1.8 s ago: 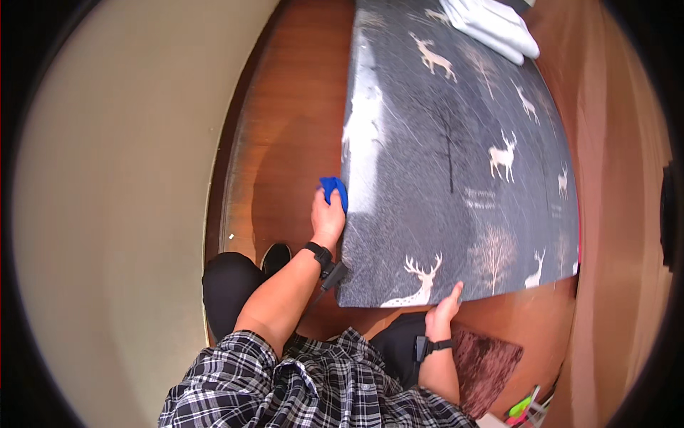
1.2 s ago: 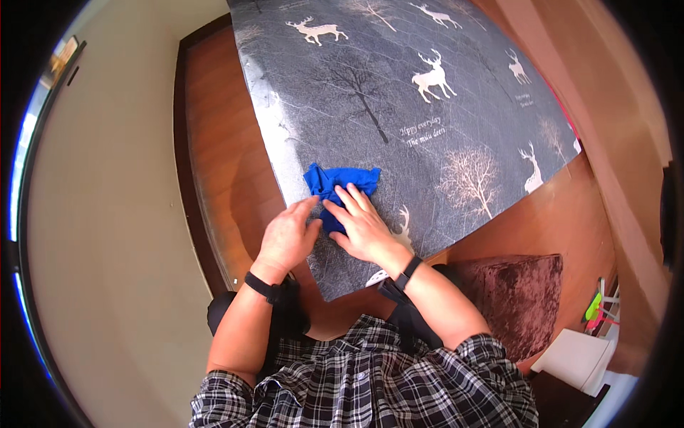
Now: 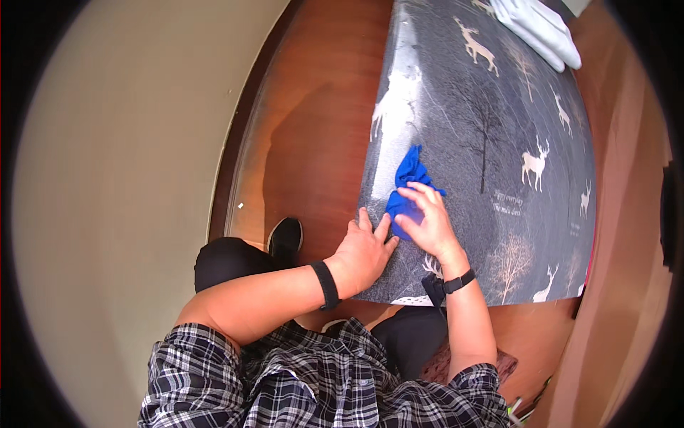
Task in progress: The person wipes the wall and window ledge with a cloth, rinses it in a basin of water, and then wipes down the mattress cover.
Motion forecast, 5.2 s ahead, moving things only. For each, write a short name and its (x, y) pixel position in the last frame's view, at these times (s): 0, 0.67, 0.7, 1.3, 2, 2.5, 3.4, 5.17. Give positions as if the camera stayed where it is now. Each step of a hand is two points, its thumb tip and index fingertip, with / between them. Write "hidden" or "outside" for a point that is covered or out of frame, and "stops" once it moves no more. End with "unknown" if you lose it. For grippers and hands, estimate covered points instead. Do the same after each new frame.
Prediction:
blue cloth: (411, 187) (410, 165) (416, 164) (389, 145) (345, 188) (370, 191) (368, 203) (401, 196)
left hand: (375, 268)/(394, 236) (396, 209)/(408, 164) (399, 209)/(414, 167) (371, 149)/(381, 136) (351, 185)/(350, 180) (367, 191)/(368, 186) (368, 192)/(379, 198) (386, 234)/(399, 206)
right hand: (400, 215)/(404, 189) (452, 214)/(473, 197) (459, 222)/(480, 208) (459, 239)/(480, 232) (464, 238)/(486, 229) (477, 241)/(495, 233) (476, 242)/(494, 234) (459, 240)/(480, 233)

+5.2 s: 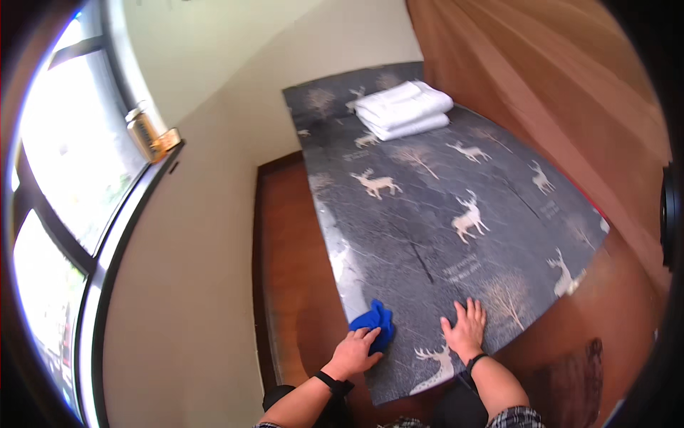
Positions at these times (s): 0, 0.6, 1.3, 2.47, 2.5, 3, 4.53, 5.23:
blue cloth: (374, 324) (382, 331) (395, 343) (405, 339) (405, 338) (406, 327) (384, 335) (433, 307)
left hand: (380, 353)/(377, 331) (375, 338)/(374, 321) (388, 349)/(389, 331) (395, 347)/(396, 334) (396, 349)/(396, 337) (397, 335)/(394, 325) (379, 364)/(374, 323) (376, 365)/(372, 318)
right hand: (445, 321)/(459, 303) (439, 317)/(454, 299) (443, 318)/(458, 300) (444, 317)/(459, 300) (444, 317)/(459, 300) (444, 317)/(459, 300) (389, 348)/(388, 328) (474, 283)/(477, 277)

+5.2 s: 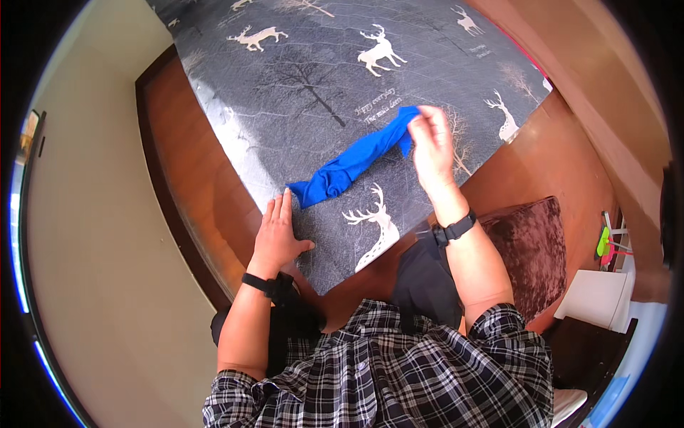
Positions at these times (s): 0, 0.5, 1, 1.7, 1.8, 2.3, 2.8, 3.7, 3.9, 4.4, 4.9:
blue cloth: (354, 160) (359, 165) (437, 148) (436, 162) (413, 178) (384, 199) (392, 197) (405, 181) (357, 200) (331, 185) (325, 178)
left hand: (309, 246)/(285, 191) (308, 248)/(289, 200) (309, 247)/(290, 199) (307, 246)/(292, 200) (307, 241)/(292, 200) (305, 230)/(291, 201) (306, 230)/(292, 200) (312, 235)/(294, 201) (316, 236)/(297, 202) (319, 242)/(301, 204) (318, 246)/(302, 204)
right hand: (403, 123)/(405, 116) (339, 195)/(337, 178) (417, 157)/(419, 146) (429, 175)/(432, 163) (405, 198)/(405, 185) (396, 207)/(391, 196) (384, 212)/(379, 199) (404, 195)/(405, 182) (356, 198)/(357, 178) (346, 224)/(330, 196) (332, 192)/(327, 171)

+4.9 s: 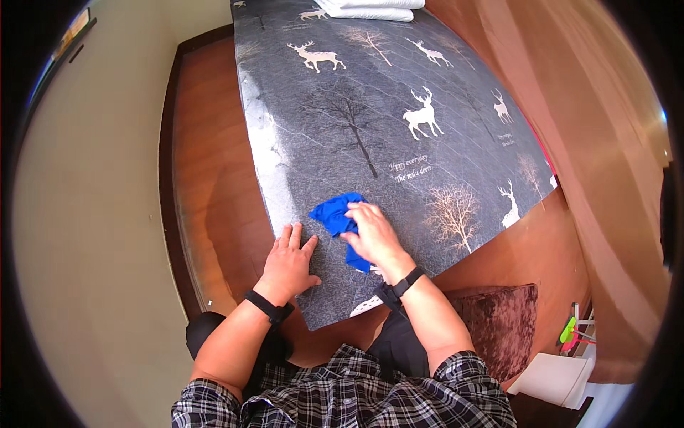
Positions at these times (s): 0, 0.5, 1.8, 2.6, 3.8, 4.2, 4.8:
blue cloth: (343, 219) (335, 241) (313, 217) (296, 249) (297, 286) (316, 305) (279, 263)
left hand: (316, 282)/(313, 237) (322, 271)/(316, 223) (315, 238)/(319, 225) (301, 265)/(298, 252) (297, 279)/(303, 278) (313, 300)/(318, 299) (282, 270)/(280, 261)
right hand: (345, 234)/(347, 214) (401, 216)/(415, 202) (404, 217)/(422, 204) (402, 213)/(420, 198) (412, 209)/(430, 194) (412, 207)/(428, 192) (410, 212)/(428, 197)

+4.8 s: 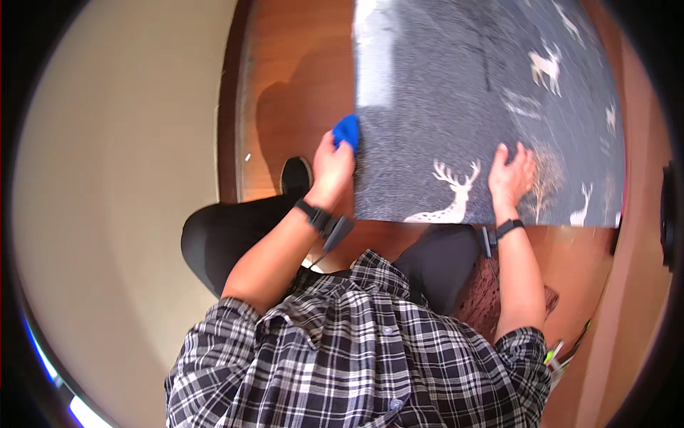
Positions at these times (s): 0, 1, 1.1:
blue cloth: (346, 133) (407, 92) (408, 97)
left hand: (348, 142)/(348, 131) (410, 114)/(415, 89) (412, 123)/(417, 96)

